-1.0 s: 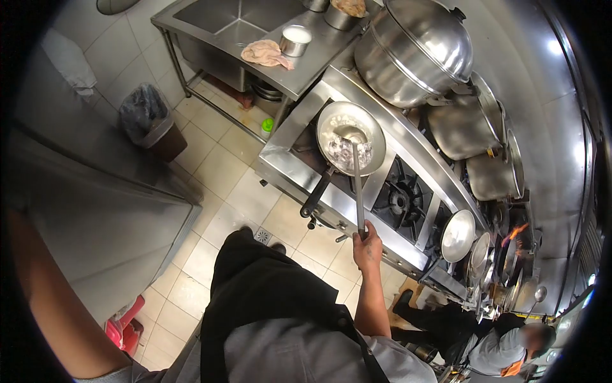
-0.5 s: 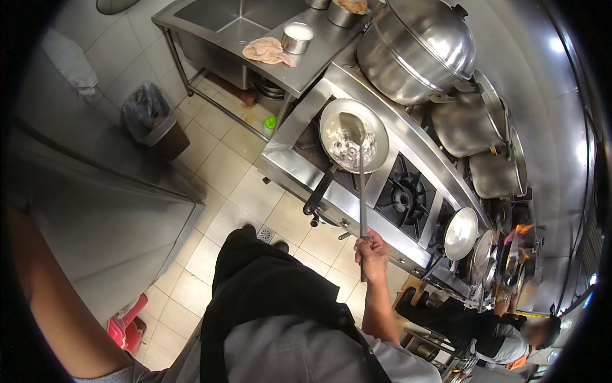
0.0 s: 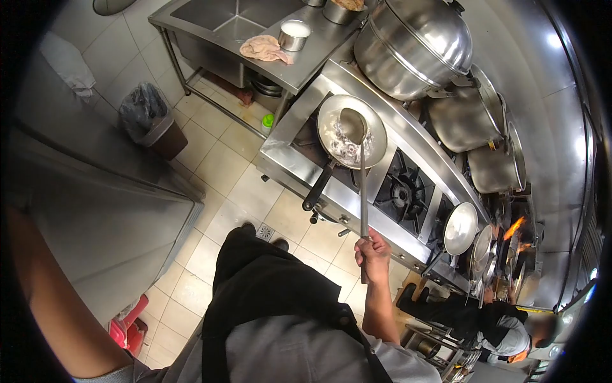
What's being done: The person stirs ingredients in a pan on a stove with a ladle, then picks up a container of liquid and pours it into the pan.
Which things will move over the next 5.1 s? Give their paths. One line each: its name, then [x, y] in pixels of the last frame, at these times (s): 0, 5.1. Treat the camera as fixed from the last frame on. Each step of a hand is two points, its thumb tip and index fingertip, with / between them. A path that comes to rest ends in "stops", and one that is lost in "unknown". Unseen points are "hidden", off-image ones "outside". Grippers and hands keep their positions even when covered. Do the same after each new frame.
right hand: [361, 241]/[361, 228] [277, 216]/[282, 210]

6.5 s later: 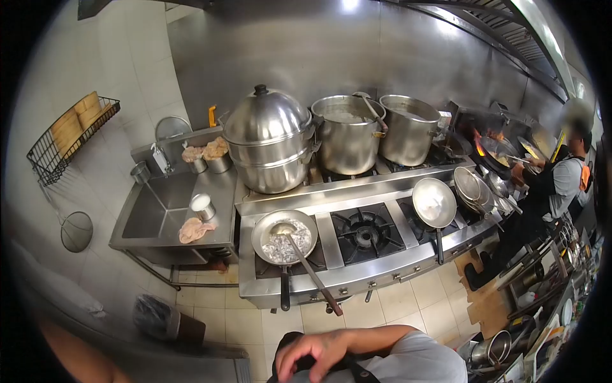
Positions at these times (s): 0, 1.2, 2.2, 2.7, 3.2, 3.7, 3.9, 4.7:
long-handled metal ladle: [306, 265] [306, 265] [306, 265] [306, 265] [306, 265] [306, 265] [306, 262] [309, 248]

